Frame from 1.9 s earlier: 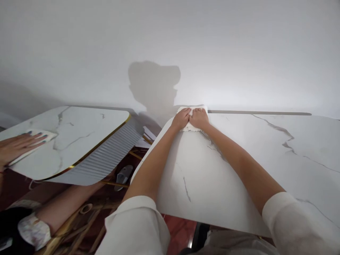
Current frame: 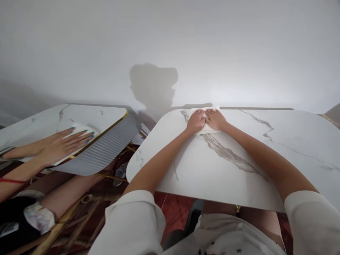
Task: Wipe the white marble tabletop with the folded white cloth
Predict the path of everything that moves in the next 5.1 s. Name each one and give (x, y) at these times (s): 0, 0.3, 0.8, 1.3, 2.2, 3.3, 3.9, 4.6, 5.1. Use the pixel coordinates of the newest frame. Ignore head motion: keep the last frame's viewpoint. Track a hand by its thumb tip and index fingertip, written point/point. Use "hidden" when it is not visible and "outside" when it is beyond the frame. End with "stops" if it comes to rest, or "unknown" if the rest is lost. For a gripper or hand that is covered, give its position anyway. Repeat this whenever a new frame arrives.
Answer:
folded white cloth: (205, 120) (204, 113) (203, 122) (205, 173) (224, 117) (222, 158) (252, 147) (236, 113) (236, 124)
left hand: (204, 117)/(206, 112) (202, 109)/(205, 106) (202, 119)/(205, 114) (203, 168)/(205, 152) (223, 113)/(225, 110) (222, 155)/(222, 142) (249, 140)/(253, 133) (236, 108)/(238, 110) (236, 121)/(238, 116)
right hand: (207, 118)/(205, 112) (205, 110)/(204, 106) (205, 120)/(204, 114) (207, 171)/(203, 155) (227, 114)/(223, 108) (225, 157)/(223, 143) (256, 143)/(250, 132) (239, 110)/(236, 106) (240, 123)/(237, 115)

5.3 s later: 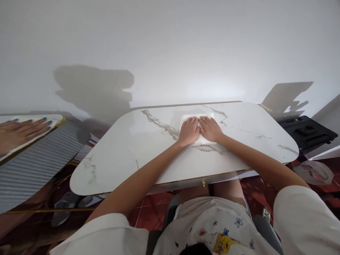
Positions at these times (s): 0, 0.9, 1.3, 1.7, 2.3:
folded white cloth: (199, 130) (221, 125) (212, 108) (213, 109) (218, 149)
left hand: (197, 125)/(199, 118) (220, 120)/(222, 115) (212, 104)/(215, 104) (212, 106)/(215, 104) (216, 148)/(216, 133)
right hand: (201, 127)/(198, 119) (222, 121)/(218, 115) (215, 104)/(211, 102) (215, 107)/(212, 102) (221, 146)/(213, 134)

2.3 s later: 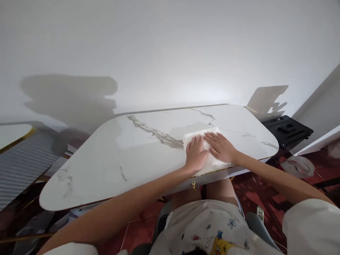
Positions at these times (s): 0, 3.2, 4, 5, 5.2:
folded white cloth: (206, 150) (218, 113) (215, 135) (234, 117) (226, 111)
left hand: (205, 149)/(204, 135) (217, 105)/(217, 106) (213, 129)/(214, 121) (231, 109)/(232, 108) (226, 104)/(227, 104)
right hand: (209, 147)/(202, 136) (219, 97)/(216, 92) (217, 129)/(215, 122) (234, 110)/(230, 107) (228, 105)/(225, 103)

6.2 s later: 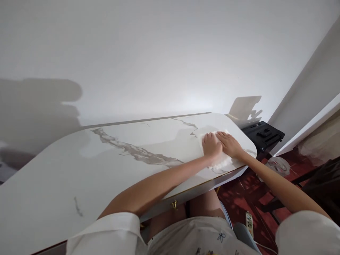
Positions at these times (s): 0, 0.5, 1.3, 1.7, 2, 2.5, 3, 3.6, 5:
folded white cloth: (218, 150) (239, 136) (189, 123) (126, 132) (80, 144) (5, 200) (18, 238) (88, 148) outside
left hand: (218, 143)/(217, 134) (241, 129)/(239, 128) (186, 118)/(188, 117) (120, 127)/(125, 124) (68, 138)/(79, 132) outside/(7, 183) (3, 231)/(5, 210) (77, 142)/(85, 135) outside
right hand: (221, 142)/(216, 135) (241, 131)/(236, 126) (188, 119)/(188, 117) (126, 127)/(129, 123) (76, 137)/(83, 131) outside/(2, 176) (7, 225)/(11, 205) (86, 140)/(89, 138) outside

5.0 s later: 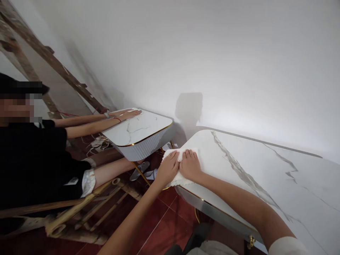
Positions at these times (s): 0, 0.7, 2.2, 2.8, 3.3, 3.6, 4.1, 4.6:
folded white cloth: (179, 166) (206, 145) (190, 152) (201, 164) (213, 140) (217, 136) (209, 146) (186, 171)
left hand: (178, 160)/(181, 152) (205, 140)/(206, 136) (189, 148)/(193, 142) (200, 158)/(203, 149) (212, 136)/(215, 132) (216, 132)/(218, 128) (207, 141)/(210, 136) (186, 166)/(190, 157)
right hand: (181, 160)/(184, 151) (208, 141)/(208, 138) (191, 148)/(196, 141) (204, 158)/(206, 150) (215, 136)/(216, 133) (218, 132)/(220, 130) (209, 142)/(213, 137) (188, 167)/(193, 156)

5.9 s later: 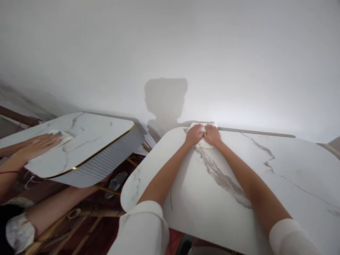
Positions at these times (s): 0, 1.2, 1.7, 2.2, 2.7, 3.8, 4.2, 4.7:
folded white cloth: (203, 135) (189, 202) (207, 164) (202, 139) (204, 137) (214, 178) (203, 151) (197, 134)
left hand: (201, 132)/(204, 126) (186, 193)/(188, 175) (205, 158)/(207, 149) (201, 135)/(203, 129) (200, 134)/(204, 128) (212, 173)/(215, 160) (202, 146)/(205, 138) (194, 130)/(198, 126)
right hand: (205, 132)/(205, 127) (191, 195)/(192, 177) (210, 160)/(209, 149) (205, 135)/(204, 130) (204, 134)/(206, 128) (217, 174)/(215, 161) (205, 147)/(207, 139) (197, 131)/(198, 126)

